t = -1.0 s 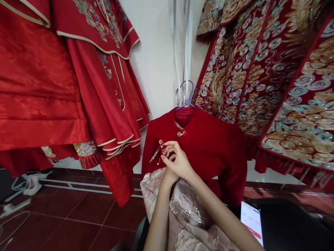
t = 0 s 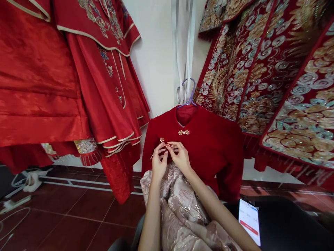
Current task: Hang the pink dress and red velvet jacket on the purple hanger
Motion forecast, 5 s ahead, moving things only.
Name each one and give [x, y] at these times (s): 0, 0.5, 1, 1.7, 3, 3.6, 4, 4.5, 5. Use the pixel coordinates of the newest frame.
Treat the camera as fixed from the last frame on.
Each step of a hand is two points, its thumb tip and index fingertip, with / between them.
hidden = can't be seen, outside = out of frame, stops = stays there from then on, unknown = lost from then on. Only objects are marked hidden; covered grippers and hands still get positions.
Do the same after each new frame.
left hand: [168, 151]/[164, 144] [165, 147]/[163, 142] [167, 146]/[165, 141] [165, 145]/[166, 142] [163, 158]/[160, 160] [171, 165]/[171, 163] [171, 163]/[171, 163] [171, 167]/[170, 163] [173, 168]/[171, 164]
right hand: [171, 148]/[168, 143] [171, 144]/[168, 141] [171, 144]/[167, 141] [169, 142]/[167, 140] [188, 162]/[188, 161] [173, 159]/[174, 159] [179, 162]/[180, 162] [174, 163]/[175, 163] [174, 162]/[175, 162]

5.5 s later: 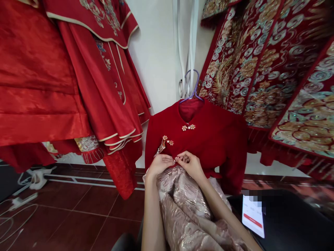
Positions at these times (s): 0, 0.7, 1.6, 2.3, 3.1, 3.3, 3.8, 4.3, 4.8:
left hand: [177, 164]/[175, 161] [178, 164]/[176, 162] [179, 163]/[174, 162] [180, 164]/[175, 162] [179, 165]/[174, 161] [179, 164]/[174, 161] [167, 144]/[168, 142] [171, 141]/[170, 139] [183, 133]/[183, 134]
right hand: [177, 158]/[178, 158] [178, 159]/[179, 158] [182, 156]/[185, 160] [180, 158]/[179, 156] [181, 159]/[179, 158] [181, 160]/[179, 158] [182, 166]/[182, 162] [181, 169]/[179, 167] [179, 166]/[188, 170]

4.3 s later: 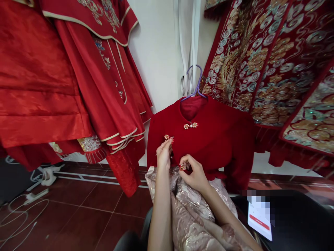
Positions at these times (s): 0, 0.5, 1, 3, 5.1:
red velvet jacket: [199, 141] [202, 140] [206, 141] [209, 126] [160, 143]
pink brocade dress: [188, 211] [188, 211] [188, 211] [194, 183] [197, 188]
left hand: [173, 140]/[172, 138] [185, 132]/[185, 133] [195, 130]/[194, 130] [165, 109]/[166, 109] [173, 119]/[173, 122]
right hand: [183, 170]/[181, 167] [181, 166]/[190, 171] [185, 167]/[192, 171] [236, 132]/[238, 133] [261, 119]/[260, 120]

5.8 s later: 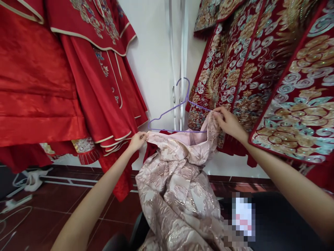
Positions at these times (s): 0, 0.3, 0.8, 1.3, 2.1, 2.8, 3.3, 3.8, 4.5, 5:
red velvet jacket: [152, 146] [152, 146] [152, 146] [152, 146] [152, 146] [153, 144] [152, 148] [153, 143] [196, 128] [195, 124]
pink brocade dress: [177, 187] [178, 188] [178, 186] [180, 187] [181, 181] [178, 180] stops
left hand: [149, 135]/[149, 137] [148, 131]/[149, 132] [147, 128]/[148, 128] [161, 117]/[161, 119] [159, 117]/[160, 119] [152, 140]/[151, 137] [156, 145]/[155, 145] [151, 136]/[150, 140] [152, 122]/[152, 122] [148, 123]/[147, 121]
right hand: [214, 114]/[212, 112] [215, 114]/[212, 112] [215, 114]/[212, 112] [212, 116]/[209, 113] [215, 124]/[218, 112] [222, 153]/[220, 153] unknown

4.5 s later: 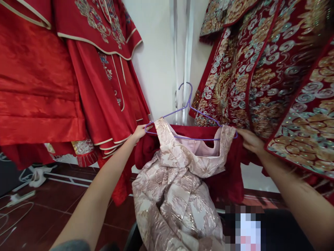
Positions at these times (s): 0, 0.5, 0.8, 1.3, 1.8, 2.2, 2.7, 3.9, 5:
red velvet jacket: [198, 136] [197, 133] [194, 132] [200, 160] [202, 164] [191, 163] [187, 160] [187, 156] [188, 153]
left hand: [153, 126]/[153, 126] [148, 128]/[148, 125] [164, 131]/[165, 132] [169, 141]/[167, 137] [177, 142]/[176, 139] [176, 139]/[176, 137] [175, 141]/[177, 138] [177, 142]/[178, 138] [173, 160]/[177, 156]
right hand: [233, 126]/[229, 133] [229, 130]/[233, 123] [215, 137]/[218, 124] [196, 141]/[198, 133] [196, 144]/[201, 138] [182, 144]/[182, 137] [183, 140]/[180, 136] [181, 153]/[185, 141] [172, 150]/[166, 141]

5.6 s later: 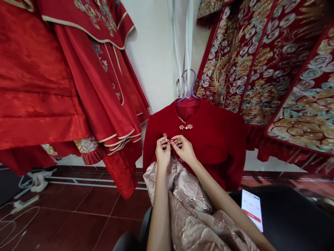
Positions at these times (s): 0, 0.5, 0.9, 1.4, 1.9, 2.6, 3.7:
left hand: [169, 143]/[166, 138] [169, 140]/[167, 137] [168, 139]/[167, 139] [161, 162]/[157, 156] [166, 172]/[163, 173] [175, 168]/[168, 159] [174, 165]/[173, 163]
right hand: [173, 143]/[173, 140] [172, 139]/[171, 136] [170, 137]/[170, 136] [182, 164]/[182, 158] [195, 163]/[196, 155] [177, 163]/[175, 157] [176, 160]/[173, 158]

